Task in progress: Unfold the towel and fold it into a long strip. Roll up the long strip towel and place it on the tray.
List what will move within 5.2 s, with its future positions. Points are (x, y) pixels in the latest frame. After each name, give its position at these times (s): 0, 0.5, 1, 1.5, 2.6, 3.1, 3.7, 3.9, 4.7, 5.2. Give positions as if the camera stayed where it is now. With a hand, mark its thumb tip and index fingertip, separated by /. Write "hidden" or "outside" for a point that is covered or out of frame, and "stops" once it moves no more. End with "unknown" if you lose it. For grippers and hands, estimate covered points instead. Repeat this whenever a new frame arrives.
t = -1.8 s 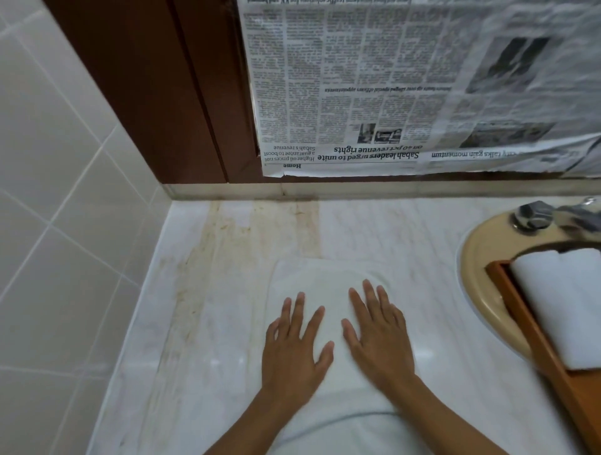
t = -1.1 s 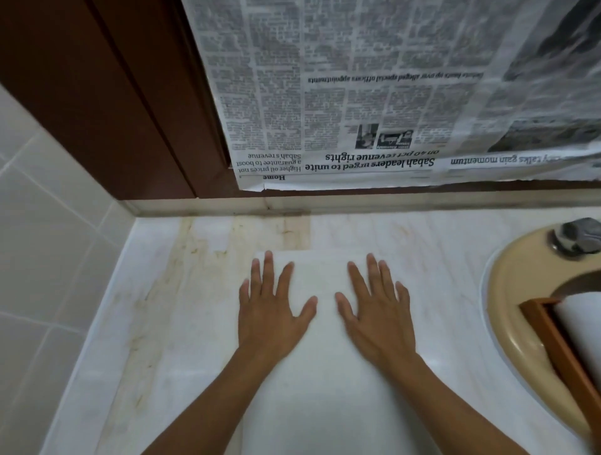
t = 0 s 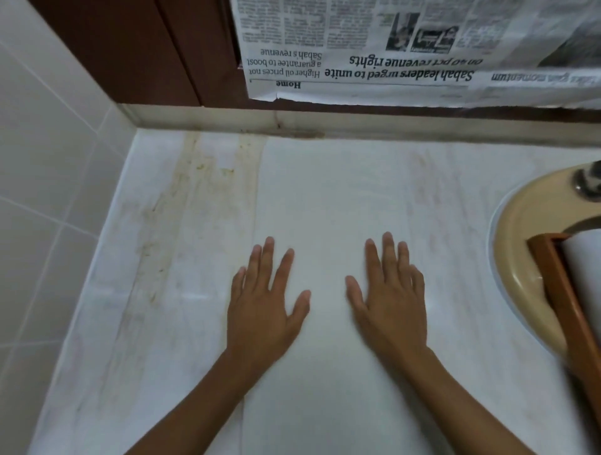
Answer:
long off-white towel: (329, 300) (326, 298) (325, 286) (324, 332) (347, 391) (346, 392) (342, 392) (345, 385) (343, 392) (344, 397)
left hand: (302, 293)/(286, 252) (313, 310)/(297, 267) (302, 242)/(287, 210) outside/(262, 393) outside outside outside outside outside outside
right hand: (353, 279)/(374, 242) (343, 306)/(365, 269) (347, 238)/(365, 207) (387, 453)/(403, 386) outside outside outside outside outside outside

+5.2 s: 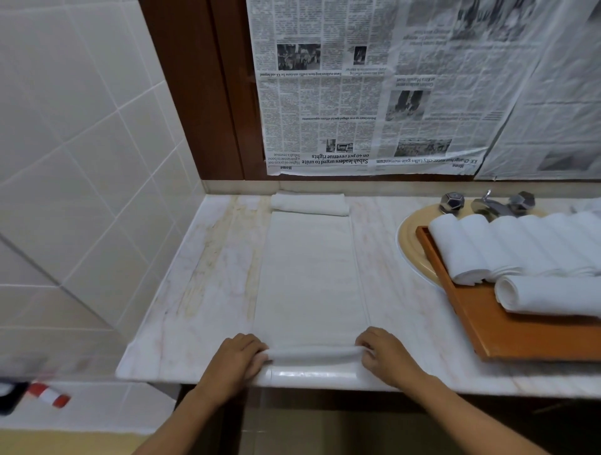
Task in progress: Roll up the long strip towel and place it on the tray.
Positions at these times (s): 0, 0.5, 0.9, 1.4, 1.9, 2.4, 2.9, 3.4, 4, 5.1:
left hand: (266, 354)/(265, 355) (263, 343)/(266, 340) (276, 364)/(284, 349) (289, 336)/(291, 338) (291, 363)/(292, 350) (285, 347)/(287, 343) (283, 364)/(285, 354) (284, 336)/(290, 330) (282, 346)/(282, 337) (282, 356)/(284, 343)
right hand: (363, 347)/(355, 347) (361, 349)/(355, 350) (351, 376)/(337, 351) (335, 343)/(326, 339) (343, 383)/(331, 360) (343, 348)/(337, 342) (352, 378)/(337, 362) (341, 338)/(334, 336) (349, 363)/(335, 340) (352, 368)/(338, 341)

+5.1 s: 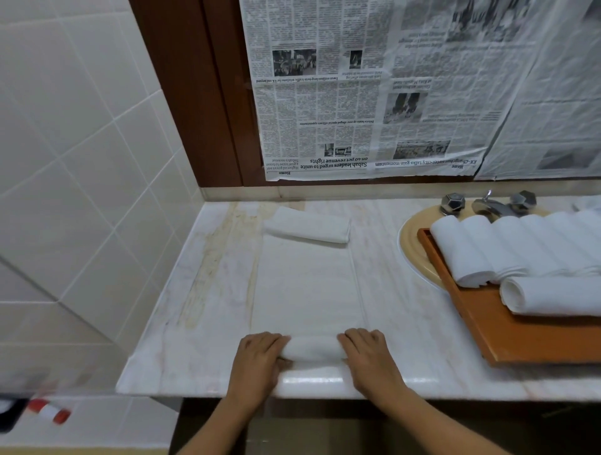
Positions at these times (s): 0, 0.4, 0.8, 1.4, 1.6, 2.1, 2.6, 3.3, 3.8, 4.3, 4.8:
long off-white towel: (308, 296) (308, 301) (309, 304) (309, 319) (310, 315) (309, 312) (307, 324) (305, 323) (309, 333) (308, 327) (311, 349)
left hand: (286, 366)/(287, 352) (282, 342)/(286, 328) (283, 375)/(283, 350) (284, 354)/(290, 339) (283, 363)/(287, 357) (290, 376)/(286, 343) (288, 341)/(288, 325) (299, 374)/(288, 342) (299, 341)/(296, 320) (304, 377)/(298, 335) (314, 365)/(313, 351)
right hand: (357, 376)/(342, 348) (344, 340)/(335, 333) (344, 376)/(344, 348) (340, 362)/(340, 353) (349, 368)/(337, 348) (348, 379)/(343, 346) (342, 334)/(338, 326) (328, 368)/(337, 338) (325, 342)/(332, 330) (316, 368)/(325, 337) (320, 368)/(327, 351)

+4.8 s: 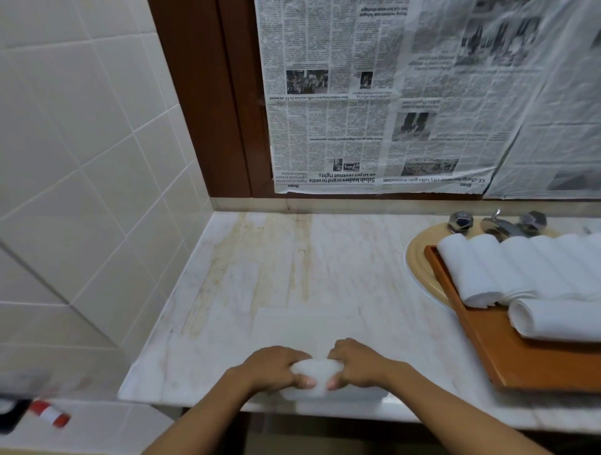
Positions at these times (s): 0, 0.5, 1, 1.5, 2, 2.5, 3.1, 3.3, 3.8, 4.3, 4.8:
long off-white towel: (314, 364) (312, 359) (309, 351) (307, 333) (303, 316) (329, 303) (488, 293) (583, 326) (566, 365) (577, 366) (560, 365)
left hand: (316, 381)/(315, 367) (307, 396)/(308, 364) (314, 366)/(306, 342) (304, 309)/(294, 319) (291, 271)/(290, 280) (323, 283)/(316, 284) (513, 298)/(485, 268) outside/(582, 287) (592, 344)/(577, 367) (557, 369)/(539, 336) (559, 370)/(547, 334)
right hand: (322, 384)/(329, 367) (326, 365)/(325, 358) (314, 380)/(324, 348) (306, 325)/(319, 318) (300, 323)/(311, 299) (321, 286)/(336, 291) (514, 268)/(515, 281) outside/(591, 290) outside outside (596, 327)/outside

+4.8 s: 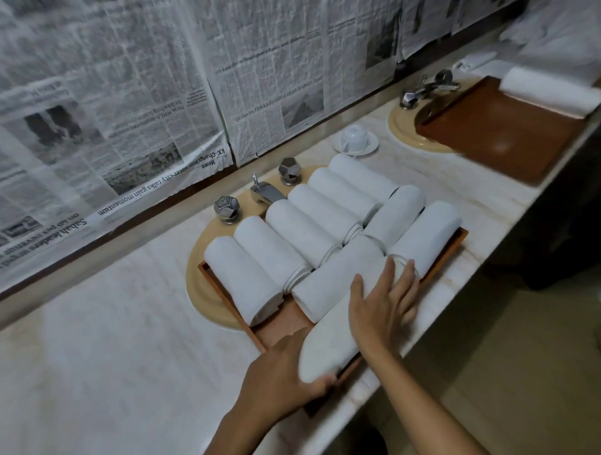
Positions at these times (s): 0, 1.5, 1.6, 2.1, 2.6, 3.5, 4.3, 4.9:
long off-white towel: (352, 321) (353, 334) (355, 332) (405, 352) (451, 380) outside (35, 441) outside
wooden tray of rolled white towels: (333, 258) (327, 279) (327, 278) (346, 299) (337, 326) outside outside outside
left hand: (336, 377)/(322, 321) (296, 203)/(295, 213) (296, 202)/(295, 212) (303, 223)/(298, 229) (246, 309)/(245, 325) outside outside outside
right hand: (355, 277)/(389, 258) (418, 257)/(405, 274) (419, 256)/(406, 273) (448, 262)/(435, 277) (441, 263)/(425, 272) (6, 391)/(32, 400) (2, 365)/(61, 369) outside/(28, 378)

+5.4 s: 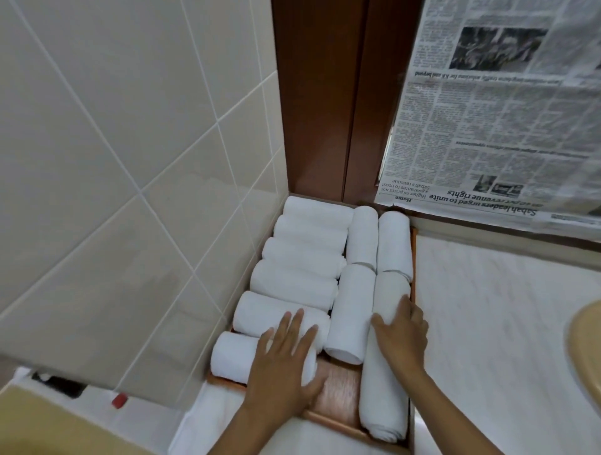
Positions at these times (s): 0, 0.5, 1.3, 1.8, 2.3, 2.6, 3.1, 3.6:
long off-white towel: (385, 355) (380, 354) (384, 340) (385, 344) stops
left hand: (321, 385)/(313, 336) (326, 377)/(323, 330) (343, 264)/(341, 243) (330, 308)/(329, 286) (308, 345)/(306, 325) (268, 377)/(275, 351) (278, 426)/(275, 406) (267, 397)/(263, 388)
right hand: (375, 313)/(408, 296) (380, 304)/(410, 293) (383, 260)/(406, 248) (385, 286)/(418, 271) (373, 322)/(403, 302) (374, 346)/(406, 331) (382, 381)/(416, 367) (370, 392)/(391, 381)

